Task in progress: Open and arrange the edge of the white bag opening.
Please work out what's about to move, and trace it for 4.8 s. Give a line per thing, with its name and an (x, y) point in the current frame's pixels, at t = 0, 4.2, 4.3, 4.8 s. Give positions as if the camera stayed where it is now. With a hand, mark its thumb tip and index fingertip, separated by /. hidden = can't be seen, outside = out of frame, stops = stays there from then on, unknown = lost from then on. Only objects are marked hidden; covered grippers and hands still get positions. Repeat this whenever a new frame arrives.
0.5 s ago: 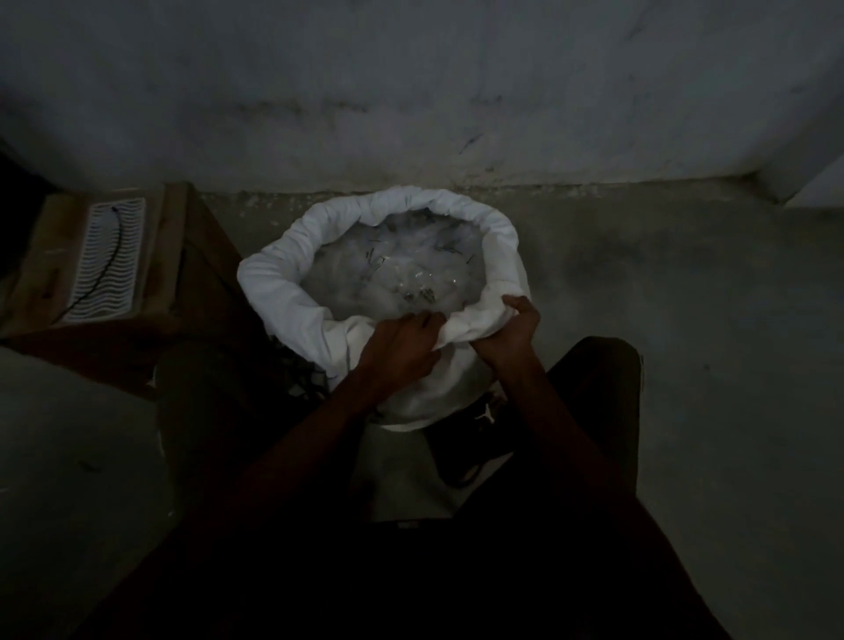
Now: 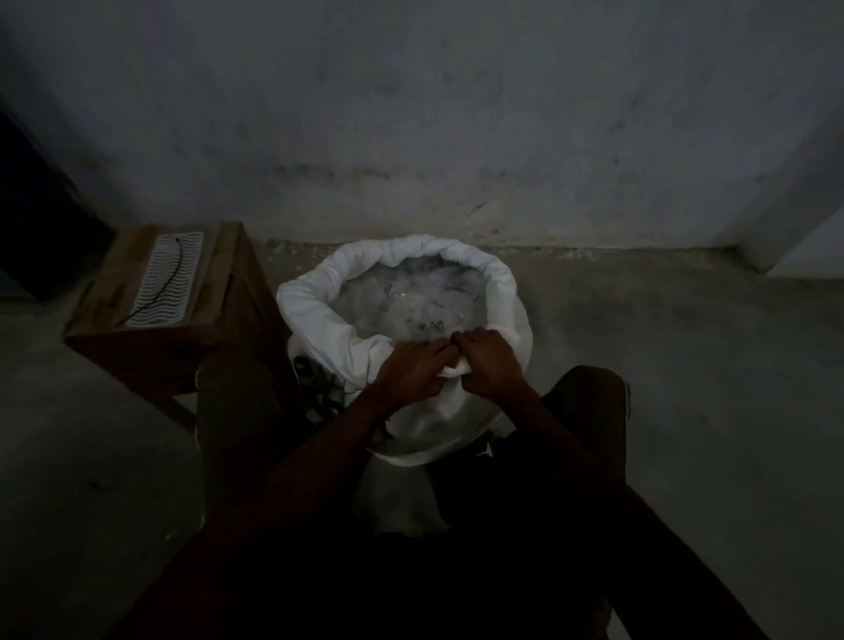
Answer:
white sack filled with clear plastic: (409, 343) (405, 318) (405, 319) (403, 329)
left hand: (445, 377)/(454, 360) (313, 312)/(305, 332) (310, 322)/(312, 338) (371, 357)/(357, 325)
right hand: (464, 381)/(456, 350) (321, 360)/(327, 356) (322, 366)/(328, 360) (411, 372)/(409, 356)

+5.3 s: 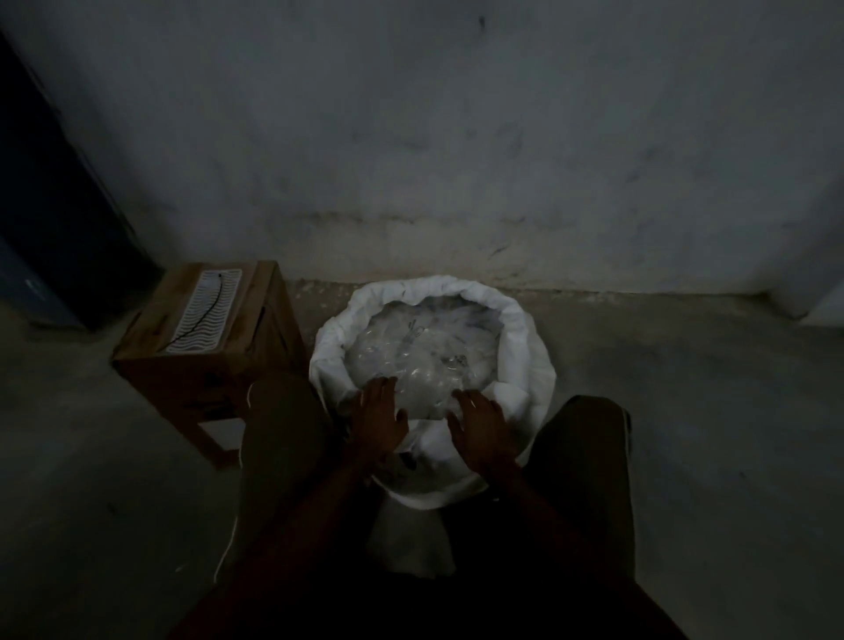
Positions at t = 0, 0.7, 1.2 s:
white sack filled with clear plastic: (431, 385) (427, 367) (427, 324)
left hand: (404, 417)/(394, 391) (398, 372)/(389, 347) (416, 348)/(400, 320)
right hand: (450, 413)/(457, 396) (448, 363)/(460, 341) (439, 357)/(453, 329)

